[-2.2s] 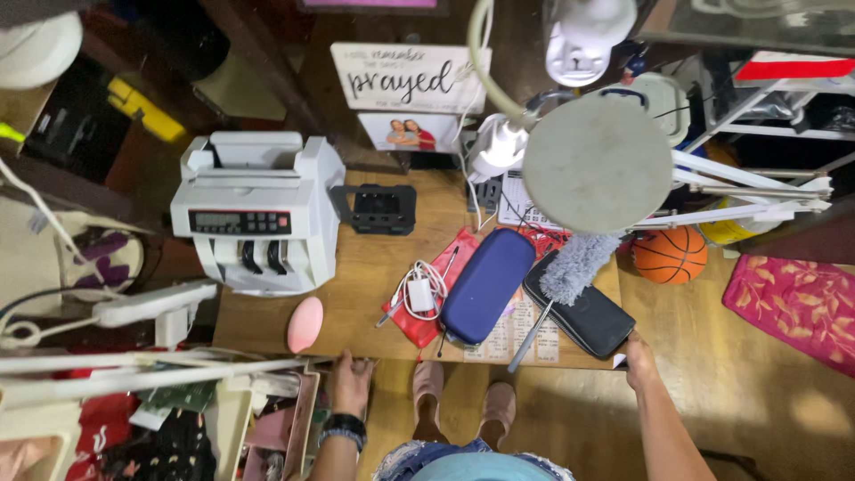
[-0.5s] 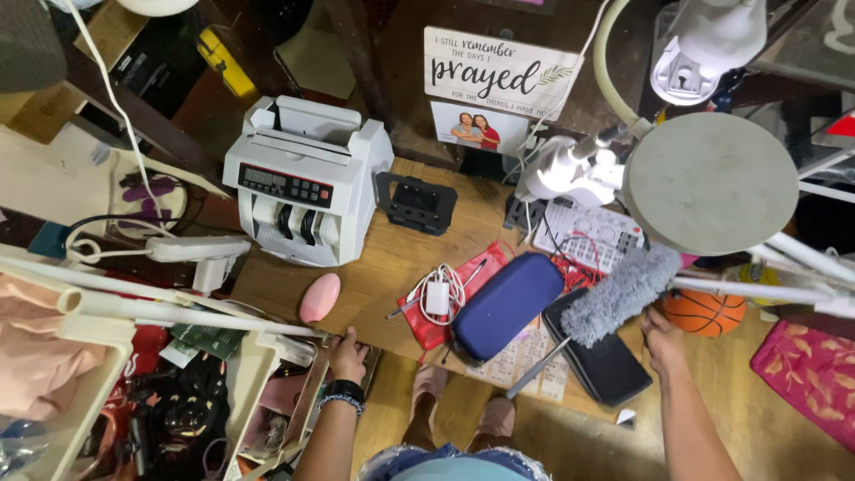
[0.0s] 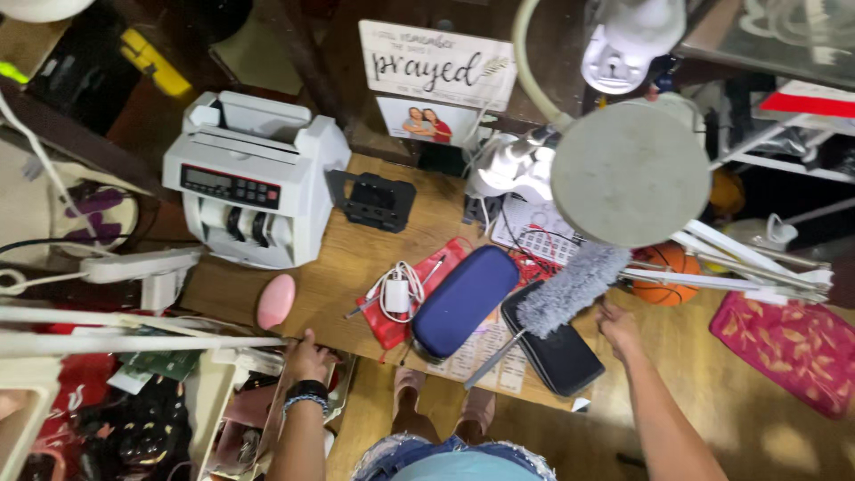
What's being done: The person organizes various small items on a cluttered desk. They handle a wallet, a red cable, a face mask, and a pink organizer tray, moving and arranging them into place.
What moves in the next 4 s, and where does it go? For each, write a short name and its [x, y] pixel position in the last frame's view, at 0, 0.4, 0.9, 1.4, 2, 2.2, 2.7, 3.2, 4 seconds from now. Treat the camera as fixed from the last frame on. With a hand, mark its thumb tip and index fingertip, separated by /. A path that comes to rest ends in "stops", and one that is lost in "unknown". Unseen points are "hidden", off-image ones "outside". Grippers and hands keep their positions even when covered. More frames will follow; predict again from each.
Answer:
blue astronaut pencil case: [465, 301] [465, 301] [465, 301] [469, 294] [488, 308] [412, 297] [340, 266] [346, 279] [346, 279]
grey fluffy duster: [557, 302] [557, 302] [557, 302] [557, 302] [557, 302] [557, 302] [562, 285] [503, 287] [451, 239]
left hand: [309, 327]/[302, 323] [311, 325]/[307, 321] [314, 328]/[308, 322] [468, 331]/[441, 280] [482, 348]/[461, 307] [402, 322]/[383, 291] [350, 300]/[323, 256] [450, 355]/[448, 324] [492, 323]/[489, 298]
right hand: [593, 308]/[599, 290] [598, 302]/[604, 284] [601, 306]/[607, 287] [534, 393]/[529, 363] [490, 358]/[494, 333] [494, 363]/[495, 337] [500, 344]/[513, 330] [466, 369]/[472, 346] [547, 353]/[579, 302]

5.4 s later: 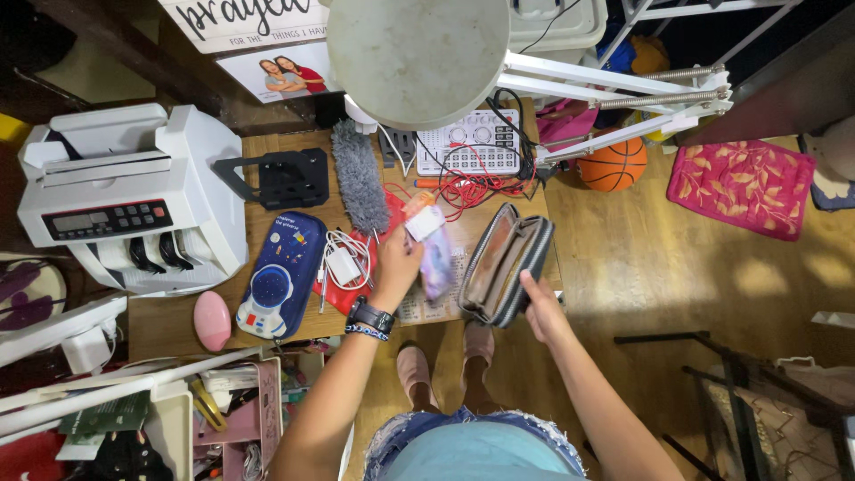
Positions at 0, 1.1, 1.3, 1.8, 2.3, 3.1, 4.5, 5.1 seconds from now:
purple and orange banknotes: [430, 243] [486, 289] [483, 288] [550, 284] [525, 308] [538, 343] [497, 326] [507, 312]
left hand: [418, 242]/[415, 228] [474, 249]/[467, 244] [465, 260]/[459, 247] [442, 315]/[449, 301] [506, 289]/[521, 261] [520, 329]/[523, 292] [483, 330]/[480, 321] [495, 310]/[496, 299]
right hand: [527, 270]/[521, 262] [487, 292]/[471, 279] [481, 292]/[468, 280] [543, 277]/[555, 253] [519, 306]/[511, 288] [537, 334]/[522, 322] [515, 346]/[505, 344] [507, 340]/[502, 323]

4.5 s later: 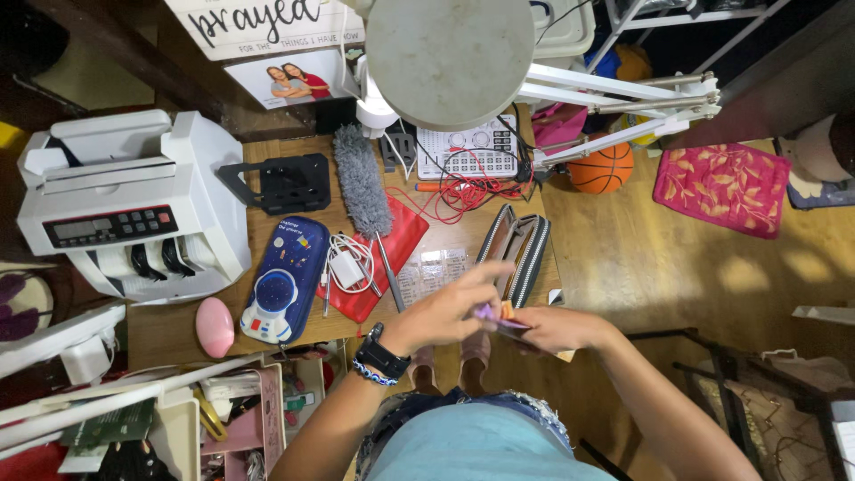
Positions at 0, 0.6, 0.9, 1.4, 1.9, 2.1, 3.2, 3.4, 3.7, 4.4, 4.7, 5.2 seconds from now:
black zip wallet: [513, 254] [513, 254] [513, 254] [513, 254] [511, 263] [511, 262] [509, 262] [510, 260] [524, 252] [503, 259] [490, 260] [454, 261]
purple and orange banknotes: [505, 321] [513, 307] [507, 307] [507, 260] [497, 253] [495, 255] hidden hidden hidden hidden hidden hidden
small orange stick-shaped tool: [432, 186] [432, 186] [432, 186] [432, 186] [432, 186] [432, 186] [432, 186] [432, 186] [432, 186] [425, 193] [422, 197] [339, 376]
left hand: [491, 325]/[488, 317] [501, 306]/[503, 294] [492, 317]/[493, 310] [480, 300]/[495, 268] [490, 282]/[488, 274] [486, 287]/[488, 280] [488, 283]/[483, 248] [493, 287]/[479, 248] [525, 303]/[499, 235] [427, 195]/[428, 189] [420, 204]/[416, 196] [352, 374]/[334, 363]
right hand: [518, 343]/[508, 341] [510, 337]/[505, 320] [510, 330]/[500, 330] [528, 246]/[514, 247] [507, 228]/[510, 229] [506, 228]/[503, 228] [509, 234]/[500, 233] [529, 219]/[518, 203] [544, 275]/[528, 262] [469, 275]/[528, 226] [455, 274]/[499, 225] [356, 358]/[319, 326]

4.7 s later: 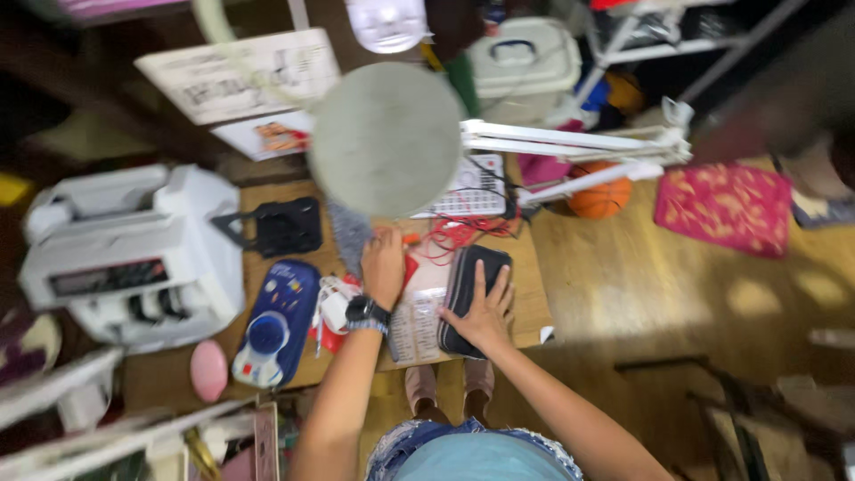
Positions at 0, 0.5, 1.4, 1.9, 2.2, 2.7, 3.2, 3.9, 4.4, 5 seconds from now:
black zip wallet: [474, 299] [437, 304] [437, 304] [437, 304] [437, 304] [437, 304] [436, 320] [483, 314] [519, 304] [535, 313]
small orange stick-shaped tool: [405, 239] [321, 430] outside outside outside outside outside outside hidden hidden
left hand: [403, 246]/[399, 238] [338, 424]/[320, 413] outside outside outside outside [387, 472]/[380, 441] [485, 354]/[465, 325] [473, 352]/[459, 311] [486, 376]/[484, 392]
right hand: [441, 314]/[482, 263] [338, 410]/[299, 380] outside outside outside outside [449, 368]/[445, 339] [491, 317]/[473, 320] [543, 296]/[518, 287] [531, 315]/[556, 293]

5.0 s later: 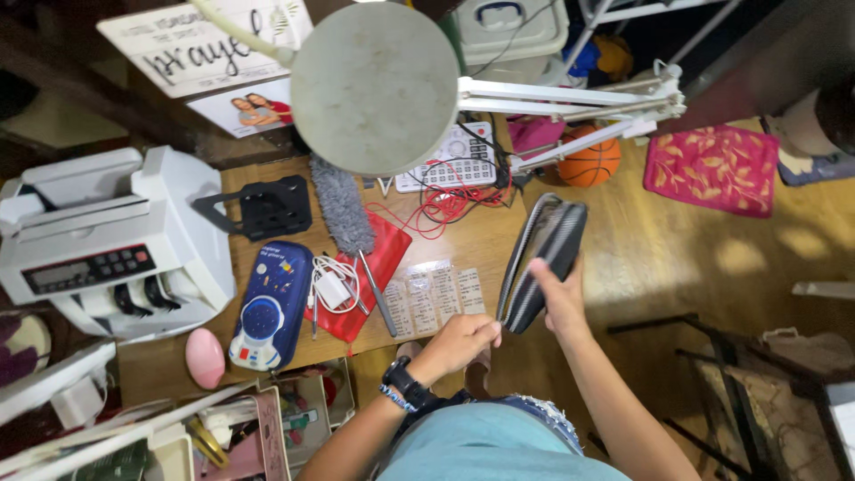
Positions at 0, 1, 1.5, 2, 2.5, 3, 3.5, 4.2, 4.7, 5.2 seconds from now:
grey fluffy duster: [349, 223] [345, 219] [360, 241] [441, 266] [423, 350] [390, 307] [429, 262] [375, 245] [336, 233] [339, 225]
black zip wallet: [541, 262] [508, 280] [499, 261] stops
flat red pouch: [361, 277] [361, 277] [361, 277] [361, 277] [343, 257] [298, 273] [329, 290] [352, 280] stops
white charger with coiled cable: [333, 289] [333, 289] [333, 289] [333, 289] [306, 282] [309, 279] [311, 277] [317, 283] stops
left hand: [495, 325]/[493, 341] [388, 270]/[375, 282] [404, 306]/[401, 307] [416, 335]/[416, 329] [347, 271]/[343, 261] [291, 276]/[283, 271] [324, 301]/[316, 295] [380, 297]/[372, 267] [355, 304]/[353, 277] [420, 246]/[422, 210]
right hand: [537, 264]/[561, 243] [491, 305]/[503, 244] [493, 237]/[539, 215] [473, 314]/[478, 305] [478, 392]/[463, 366] [450, 343]/[433, 319] [462, 307]/[459, 289] [415, 322]/[393, 310] [466, 200]/[469, 193] [475, 211]/[464, 203]

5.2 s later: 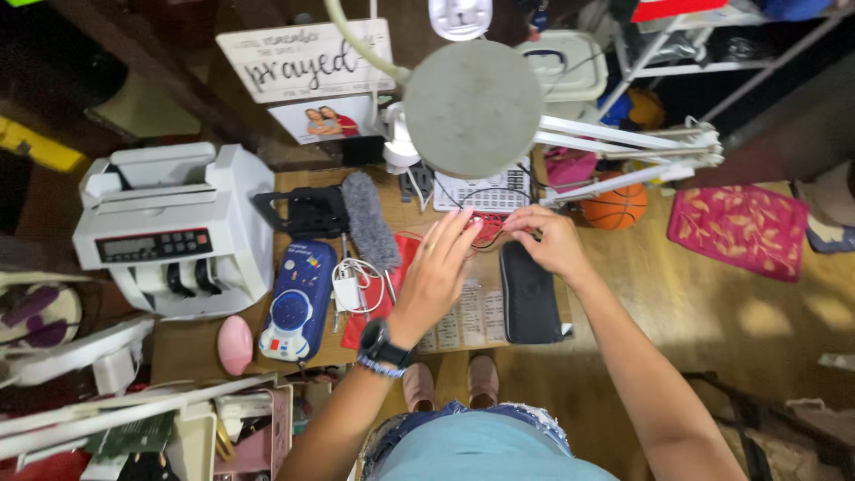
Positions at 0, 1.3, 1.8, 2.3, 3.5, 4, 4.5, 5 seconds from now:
thin red cable: [490, 228] [516, 226] [542, 216] [554, 212] [398, 288] [483, 277] [514, 295] [537, 299]
left hand: [466, 260]/[473, 226] [466, 285]/[476, 271] [511, 232]/[529, 214] [527, 225]/[532, 211] [361, 259]/[347, 232] [397, 235]/[392, 225] [507, 270]/[524, 252] [507, 248]/[511, 220]
right hand: [515, 234]/[506, 226] [592, 220]/[578, 216] [645, 276]/[627, 258] [628, 296]/[619, 275] [485, 355]/[476, 352] [742, 336]/[699, 348] [522, 321]/[536, 273] [557, 300]/[533, 280]

